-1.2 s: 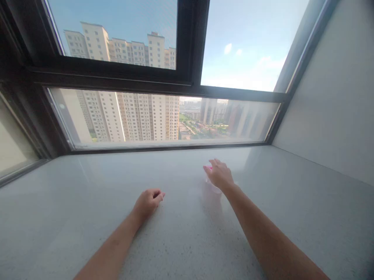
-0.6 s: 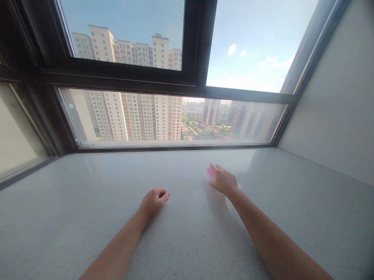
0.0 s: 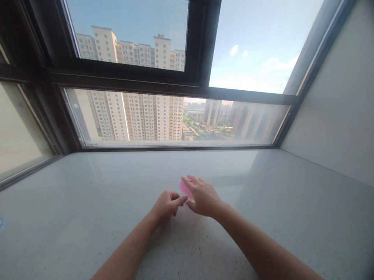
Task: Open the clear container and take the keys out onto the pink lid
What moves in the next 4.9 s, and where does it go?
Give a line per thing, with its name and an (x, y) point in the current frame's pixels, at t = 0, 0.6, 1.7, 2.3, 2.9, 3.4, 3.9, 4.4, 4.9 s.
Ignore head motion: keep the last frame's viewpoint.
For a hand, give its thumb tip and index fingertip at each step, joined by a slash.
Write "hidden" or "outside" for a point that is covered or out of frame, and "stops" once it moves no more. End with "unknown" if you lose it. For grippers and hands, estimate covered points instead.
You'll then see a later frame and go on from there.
clear plastic container with pink handle: (191, 197) (190, 205) (189, 206) (189, 207) (192, 213) (191, 213) (192, 212) (191, 211) (191, 214)
pink oval lid: (188, 187) (186, 191) (185, 189) (185, 190) (187, 194) (186, 196) (190, 202) stops
left hand: (186, 197)/(182, 207) (191, 196)/(187, 210) (188, 196)/(183, 207) (190, 196)/(184, 209) (190, 202)/(185, 210) (186, 201)/(182, 213) (186, 202)/(174, 212) (188, 202)/(186, 184) (190, 212)/(186, 190)

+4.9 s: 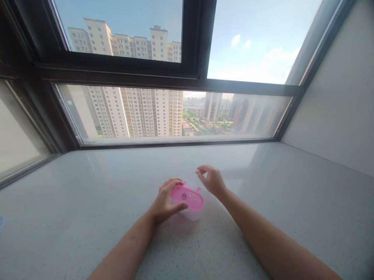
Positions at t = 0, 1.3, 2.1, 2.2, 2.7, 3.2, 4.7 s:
clear plastic container with pink handle: (189, 208) (184, 198) (184, 199) (184, 199) (184, 199) (183, 199) (180, 193)
pink oval lid: (188, 198) (182, 187) (181, 185) (182, 185) (181, 186) (180, 184) (128, 184)
left hand: (188, 207)/(185, 185) (185, 195)/(174, 177) (185, 194)/(171, 171) (185, 194)/(170, 170) (178, 189)/(172, 174) (171, 184)/(170, 175) (118, 181)/(118, 174)
right hand: (198, 173)/(198, 171) (190, 183)/(187, 179) (188, 184)/(184, 176) (188, 185)/(183, 176) (189, 183)/(182, 176) (191, 179)/(186, 174) (188, 190)/(185, 179)

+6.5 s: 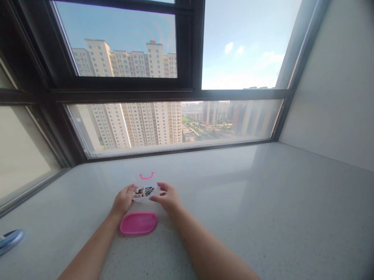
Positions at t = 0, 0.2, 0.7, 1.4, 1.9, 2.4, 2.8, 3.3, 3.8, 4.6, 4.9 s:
clear plastic container with pink handle: (146, 191) (143, 187) (143, 188) (143, 190) (143, 192) (143, 188) (144, 186) (140, 187) (142, 186) (146, 181) (153, 185)
bunch of keys: (144, 192) (143, 188) (145, 191) (144, 199) (143, 205) stops
left hand: (135, 184)/(138, 188) (134, 182)/(136, 183) (138, 183)/(129, 178) (137, 182)/(139, 183) (139, 185)/(139, 177) (140, 185)/(141, 176) (138, 191)/(139, 177) (134, 192)/(136, 177) (136, 188)/(136, 174) (146, 194)/(144, 171) (148, 195)/(146, 175)
right hand: (149, 198)/(156, 183) (150, 193)/(155, 181) (147, 201)/(154, 181) (153, 202)/(154, 183) (158, 202)/(154, 183) unknown

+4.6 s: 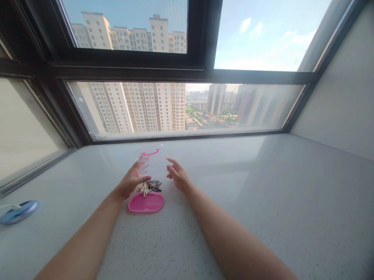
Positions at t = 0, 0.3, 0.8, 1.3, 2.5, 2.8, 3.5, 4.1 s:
clear plastic container with pink handle: (152, 164) (158, 168) (174, 164) (190, 162) stops
pink oval lid: (146, 203) (146, 203) (146, 203) (146, 203) (146, 203) (146, 203) (148, 202) (162, 206)
bunch of keys: (150, 187) (150, 187) (150, 187) (149, 187) (147, 187) (151, 187) (158, 187) (164, 188)
left hand: (153, 176)/(150, 154) (154, 177)/(152, 158) (151, 170)/(149, 155) (146, 193)/(154, 181) (149, 183)/(150, 181) (149, 181)/(148, 179) (158, 180)/(162, 177) (164, 183)/(166, 179)
right hand: (169, 165)/(167, 159) (173, 162)/(168, 164) (178, 171)/(181, 158) (196, 171)/(200, 153) (152, 193)/(151, 193) (161, 183)/(159, 179) (151, 207)/(150, 186) (173, 215)/(169, 200)

